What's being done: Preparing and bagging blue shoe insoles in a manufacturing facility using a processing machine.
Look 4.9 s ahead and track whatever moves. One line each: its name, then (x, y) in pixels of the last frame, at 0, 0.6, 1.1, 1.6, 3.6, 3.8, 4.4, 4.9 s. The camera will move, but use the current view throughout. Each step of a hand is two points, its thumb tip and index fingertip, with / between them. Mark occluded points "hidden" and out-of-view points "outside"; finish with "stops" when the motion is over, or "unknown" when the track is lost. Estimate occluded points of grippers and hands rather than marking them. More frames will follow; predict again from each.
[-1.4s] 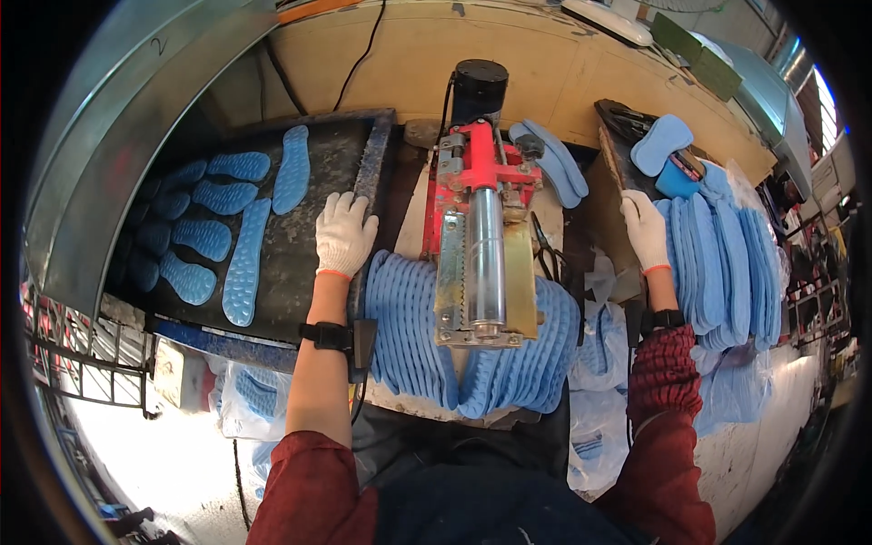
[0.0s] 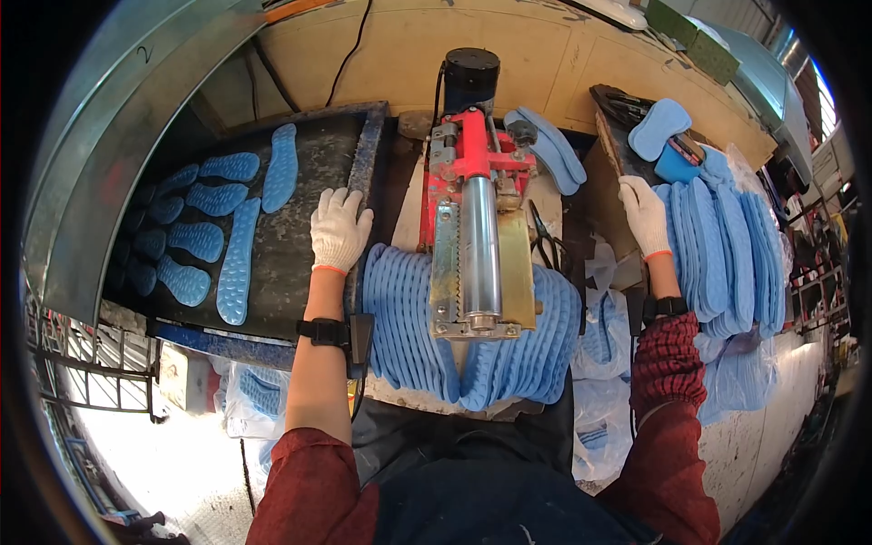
blue shoe insole: (481, 371) (481, 371) (481, 371) (481, 371) (481, 371) (481, 371) (491, 359) (521, 323)

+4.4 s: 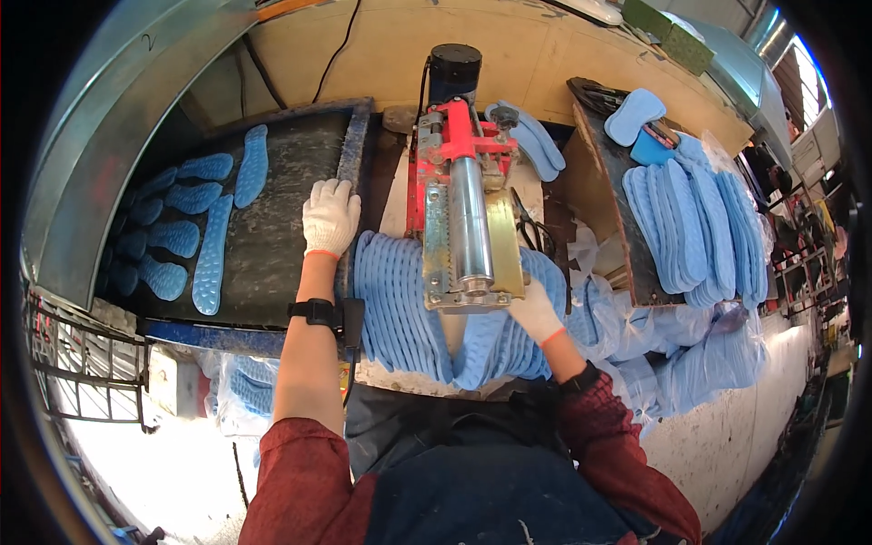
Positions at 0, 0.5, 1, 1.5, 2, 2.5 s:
blue shoe insole: (482, 338) (512, 290) (526, 325) (530, 313) (485, 224) (455, 228)
right hand: (498, 293)/(499, 280) (523, 309)/(509, 277) (565, 290)/(552, 269) (550, 286)/(552, 269) (538, 249)/(534, 220) (462, 298)/(464, 273)

